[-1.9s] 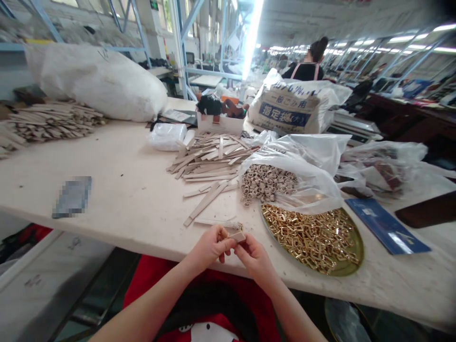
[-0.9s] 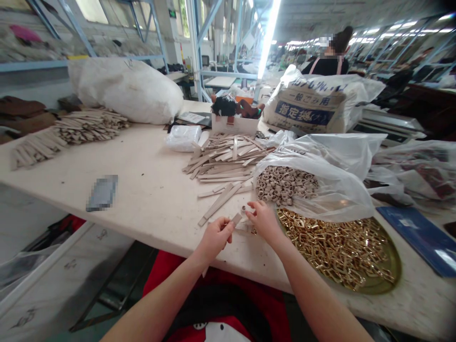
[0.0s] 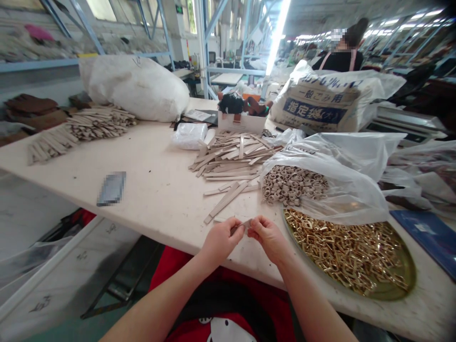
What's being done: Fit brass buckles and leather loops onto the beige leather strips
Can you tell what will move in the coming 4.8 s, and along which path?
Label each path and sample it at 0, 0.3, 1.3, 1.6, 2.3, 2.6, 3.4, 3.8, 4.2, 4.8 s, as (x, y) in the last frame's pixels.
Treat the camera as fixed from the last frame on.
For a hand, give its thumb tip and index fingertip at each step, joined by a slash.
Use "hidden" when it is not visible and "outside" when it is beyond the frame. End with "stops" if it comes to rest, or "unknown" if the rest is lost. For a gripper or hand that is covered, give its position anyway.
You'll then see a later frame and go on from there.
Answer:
beige leather strip with brass buckle: (229, 235) (233, 241) (238, 248) (241, 250) (243, 261) (244, 263) (248, 261) (245, 259) (243, 255) (237, 238)
small beige leather loop: (247, 224) (249, 230) (249, 246) (251, 245) (253, 261) (253, 264) (257, 261) (256, 259) (253, 252) (251, 239)
left hand: (243, 228)/(243, 233) (246, 234)/(245, 242) (249, 248)/(244, 244) (255, 253)/(249, 246) (253, 267)/(254, 264) (253, 270)/(253, 265) (257, 263)/(259, 259) (258, 259)/(255, 255) (260, 260)/(255, 260) (228, 205)/(223, 202)
right hand: (251, 222)/(254, 227) (252, 231)/(252, 226) (255, 244)/(254, 247) (256, 238)/(260, 234) (258, 260)/(255, 261) (258, 264)/(254, 265) (262, 261)/(259, 263) (261, 257)/(259, 259) (257, 250)/(254, 248) (261, 237)/(264, 229)

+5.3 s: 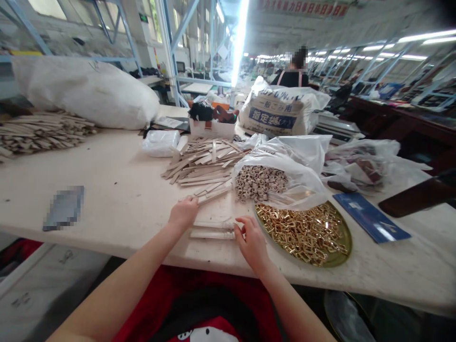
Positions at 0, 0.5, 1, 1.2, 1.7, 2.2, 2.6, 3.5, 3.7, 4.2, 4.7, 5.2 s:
beige leather strip: (204, 199) (200, 200) (191, 196) (203, 198) (211, 225) (212, 244) (214, 239) (212, 264) (212, 249) (209, 243) (208, 244) (207, 248)
small beige leather loop: hidden hidden hidden (246, 191) (237, 212) (228, 233) (224, 233) hidden hidden hidden hidden hidden
brass buckle: hidden hidden hidden hidden hidden hidden hidden (257, 214) (236, 232) (223, 236) (228, 236) (229, 239)
left hand: (196, 206)/(195, 206) (191, 208)/(188, 206) (186, 198)/(184, 196) (198, 206)/(202, 204) (223, 220)/(225, 229) (220, 246)/(228, 240) (221, 238)/(224, 237) (228, 241)/(231, 244) (227, 239)/(228, 243) (224, 236)/(221, 238) (220, 238)/(220, 244) (220, 247)/(220, 258)
right hand: (238, 228)/(236, 223) (240, 228)/(238, 226) (247, 193)/(248, 194) (246, 194)/(246, 196) (238, 217)/(237, 207) (229, 234)/(230, 233) (237, 234)/(236, 231) (256, 215)/(257, 217) (237, 228)/(239, 230) (225, 239)/(223, 233) (230, 233)/(232, 236) (230, 238)/(229, 236)

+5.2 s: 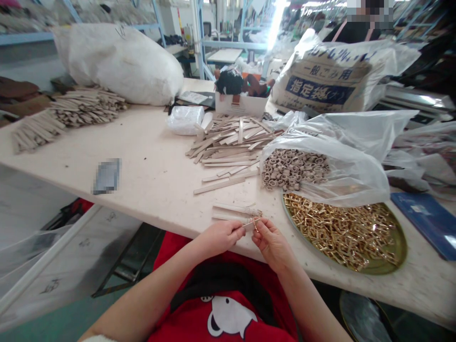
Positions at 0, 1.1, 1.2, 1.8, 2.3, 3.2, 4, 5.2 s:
beige leather strip: (234, 232) (240, 238) (241, 238) (241, 237) (241, 236) (241, 239) (242, 223) (231, 226)
brass buckle: (255, 225) (248, 240) (247, 238) (246, 232) (246, 235) (245, 235) hidden hidden
left hand: (246, 231)/(244, 241) (254, 233)/(245, 242) (253, 233)/(245, 243) (253, 237)/(246, 242) (249, 236)/(246, 242) (250, 239)/(248, 247) (254, 221)/(253, 225) (245, 229)/(248, 224)
right hand: (256, 224)/(255, 221) (252, 234)/(249, 232) (249, 238)/(247, 235) (250, 238)/(249, 232) (252, 234)/(250, 231) (254, 234)/(254, 237) (272, 200)/(269, 200) (251, 221)/(252, 222)

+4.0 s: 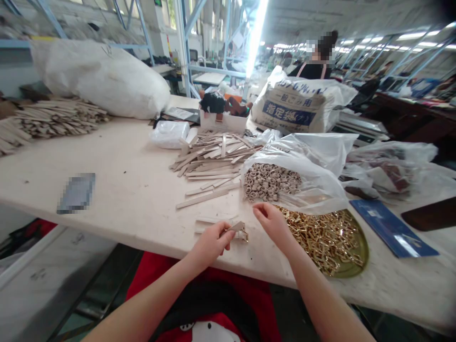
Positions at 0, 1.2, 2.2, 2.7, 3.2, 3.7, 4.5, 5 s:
beige leather strip: (222, 237) (213, 242) (218, 248) (220, 254) (219, 256) (218, 230) (212, 220) (212, 220)
beige leather strip: (202, 199) (202, 199) (202, 199) (202, 199) (202, 199) (202, 199) (226, 237) (217, 248)
brass buckle: hidden hidden (233, 243) (236, 248) (243, 255) (237, 227) stops
small beige leather loop: hidden (232, 232) (228, 249) (228, 251) (227, 255) (230, 229) (228, 225) (228, 225)
left hand: (235, 235)/(234, 239) (226, 244)/(229, 238) (229, 250)/(222, 248) (231, 259)/(226, 254) (231, 260)/(230, 256) (228, 229)/(226, 228) (223, 240)/(219, 239) (227, 242)/(226, 242)
right hand: (253, 212)/(250, 212) (232, 235)/(234, 235) (233, 247)/(234, 251) (231, 248)/(233, 247) (234, 256)/(232, 257) (235, 226)/(233, 229) (265, 196)/(265, 193) (261, 196)/(261, 197)

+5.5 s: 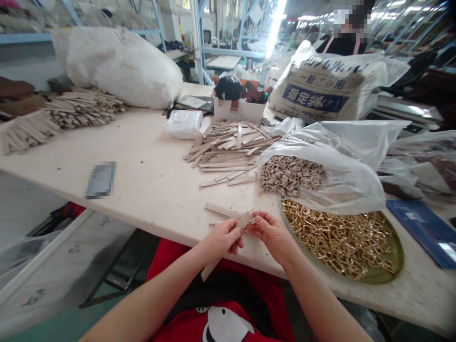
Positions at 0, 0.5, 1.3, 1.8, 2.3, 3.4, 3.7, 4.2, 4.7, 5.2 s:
beige leather strip: (227, 243) (232, 241) (235, 232) (241, 242) (240, 241) (235, 249) (234, 255) (236, 251) stops
brass buckle: hidden hidden hidden (300, 210) (263, 227) (245, 232) (245, 239) (246, 240) (246, 248) (245, 255)
left hand: (243, 232)/(245, 234) (244, 234)/(245, 242) (244, 226)/(244, 234) (248, 234)/(248, 244) (254, 225)/(254, 236) (250, 237)/(252, 239) (243, 239)/(246, 246) (246, 245)/(244, 249) (248, 244)/(243, 249) (249, 244)/(241, 252)
right hand: (259, 216)/(256, 214) (258, 223)/(256, 219) (272, 223)/(271, 223) (303, 214)/(303, 216) (267, 225)/(264, 224) (251, 233)/(246, 227) (251, 236)/(248, 233) (251, 239)/(251, 239) (254, 240)/(252, 245) (247, 251)/(248, 243)

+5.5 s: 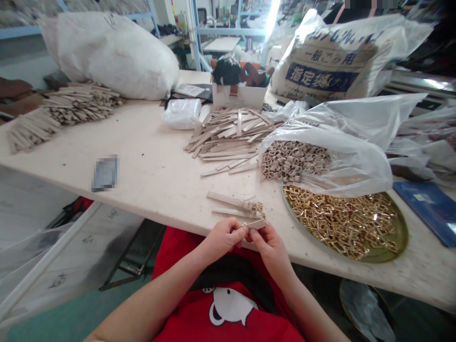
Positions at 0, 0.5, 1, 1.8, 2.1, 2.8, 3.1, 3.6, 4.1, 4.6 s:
beige leather strip: (237, 233) (242, 227) (240, 215) (236, 215) (234, 219) (236, 223) (235, 217) (236, 227) (239, 230) (238, 236)
brass buckle: (247, 232) hidden hidden hidden hidden hidden (246, 218) (254, 223) (260, 221) (263, 231)
small beige leather loop: hidden hidden hidden (263, 202) (260, 209) (250, 218) (249, 219) (249, 229) (248, 227) (248, 234)
left hand: (250, 229)/(241, 237) (252, 226)/(246, 235) (252, 213)/(253, 216) (249, 209)/(249, 213) (248, 215)/(246, 219) (246, 221)/(245, 225) (243, 219)/(238, 215) (246, 226)/(240, 225) (252, 237)/(252, 225) (250, 238)/(251, 238)
right hand: (250, 230)/(251, 229) (253, 223)/(255, 227) (286, 192)/(282, 191) (263, 207)/(265, 209) (260, 212)/(264, 213) (251, 221)/(252, 223) (260, 218)/(252, 220) (249, 227)/(251, 229) (250, 222)/(252, 219) (253, 232)/(252, 232)

